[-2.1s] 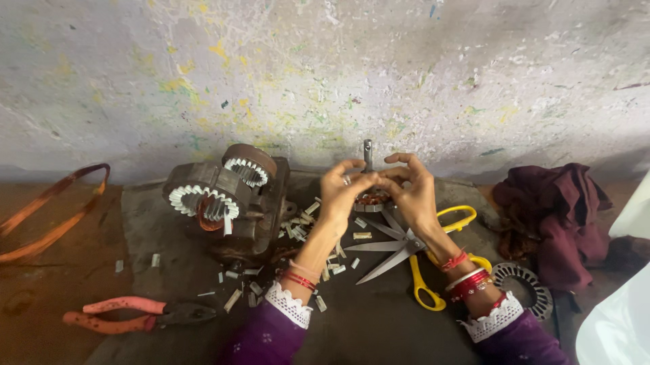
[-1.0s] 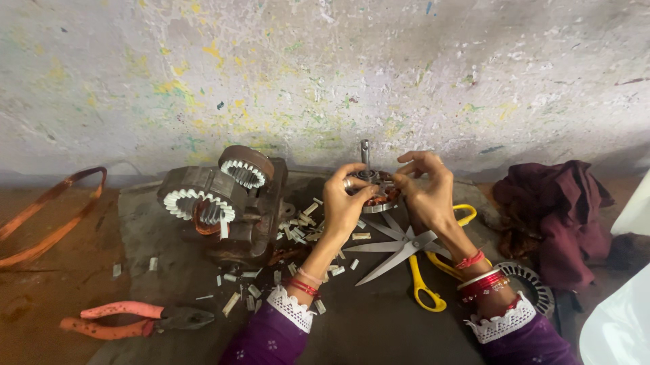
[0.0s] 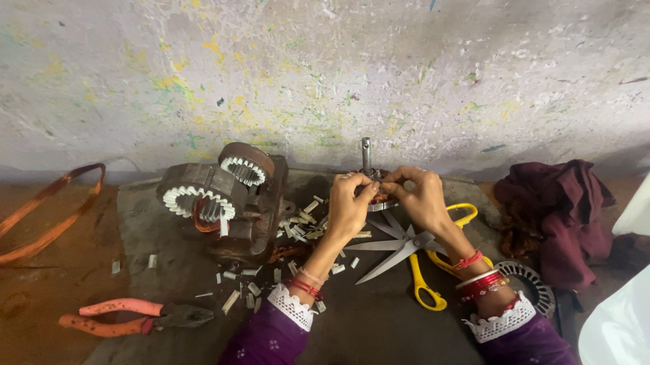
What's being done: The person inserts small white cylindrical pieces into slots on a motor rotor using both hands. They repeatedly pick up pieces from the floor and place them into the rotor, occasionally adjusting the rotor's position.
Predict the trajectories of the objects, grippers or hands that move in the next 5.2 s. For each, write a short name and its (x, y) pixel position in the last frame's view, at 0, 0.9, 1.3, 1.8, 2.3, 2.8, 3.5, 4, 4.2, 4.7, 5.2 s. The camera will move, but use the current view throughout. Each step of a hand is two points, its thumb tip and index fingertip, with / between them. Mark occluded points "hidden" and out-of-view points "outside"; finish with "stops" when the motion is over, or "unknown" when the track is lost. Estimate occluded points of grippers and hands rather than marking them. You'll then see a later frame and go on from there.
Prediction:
left hand: (378, 185)/(374, 190) (375, 182)/(377, 187) (361, 168)/(366, 171) (360, 175)/(357, 163) (382, 194)/(378, 189) (386, 193)/(381, 190) (385, 197)/(379, 193) stops
right hand: (388, 186)/(388, 181) (386, 185)/(398, 165) (395, 176)/(398, 166) (400, 171)/(407, 157) (410, 164)/(409, 159) (413, 226)/(410, 226) (398, 230)/(401, 225) (404, 181)/(397, 196) (403, 177)/(394, 189) (427, 160)/(396, 186) (441, 158)/(418, 177)

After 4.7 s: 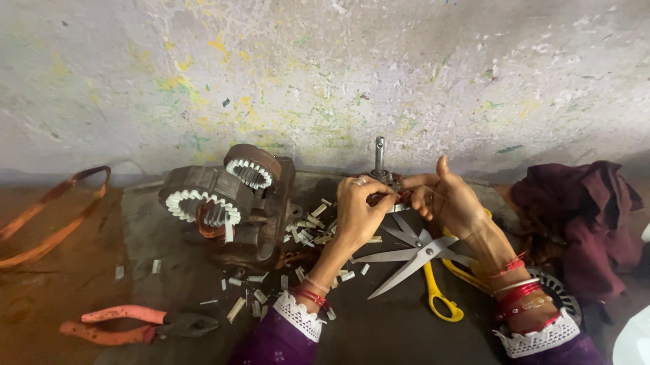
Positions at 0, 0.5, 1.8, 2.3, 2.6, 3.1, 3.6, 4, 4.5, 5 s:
left hand: (395, 197)/(390, 194) (395, 198)/(389, 196) (396, 197)/(389, 195) (397, 197)/(391, 196) (384, 186)/(381, 187) (384, 188)/(384, 191) (384, 188)/(383, 194) (359, 176)/(332, 170) (371, 191)/(327, 186) (373, 209)/(346, 182)
right hand: (442, 162)/(409, 188) (457, 159)/(432, 179) (416, 178)/(409, 175) (436, 168)/(432, 164) (466, 151)/(458, 175) (397, 193)/(395, 186) (401, 189)/(399, 185) (413, 183)/(411, 171) (403, 187)/(409, 172) (415, 185)/(415, 179)

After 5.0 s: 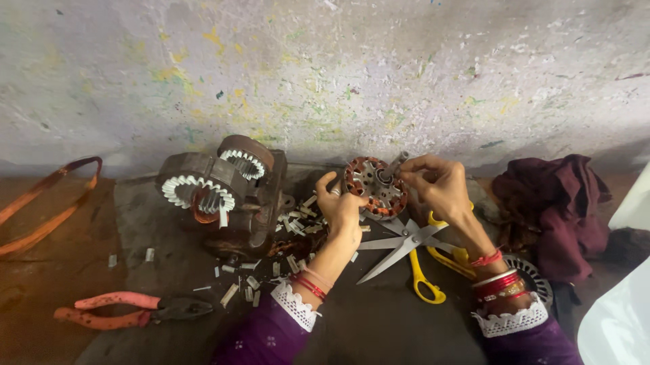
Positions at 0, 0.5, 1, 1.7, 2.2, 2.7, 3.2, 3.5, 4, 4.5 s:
left hand: (364, 200)/(337, 174) (360, 200)/(341, 172) (384, 209)/(377, 203) (381, 203)/(375, 200) (369, 183)/(373, 182) (378, 197)/(379, 191) (376, 194)/(373, 194) (376, 194)/(371, 197) (385, 188)/(381, 186) (375, 188)/(380, 184)
right hand: (404, 175)/(404, 170) (406, 180)/(402, 175) (409, 173)/(419, 166) (396, 194)/(392, 191) (390, 191)/(395, 184) (391, 208)/(389, 205) (396, 216)/(398, 215) (398, 197)/(404, 202) (392, 185)/(394, 175) (385, 224)/(386, 210)

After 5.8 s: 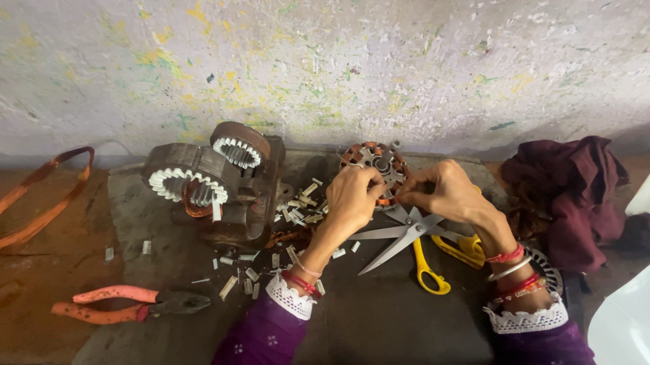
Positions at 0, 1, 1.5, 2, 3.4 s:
left hand: (386, 187)/(378, 185) (387, 181)/(389, 190) (383, 205)/(385, 201) (384, 199)/(383, 197) (385, 192)/(382, 193)
right hand: (407, 200)/(403, 196) (394, 182)/(392, 176) (396, 185)/(392, 177) (396, 186)/(393, 178) (406, 208)/(403, 206)

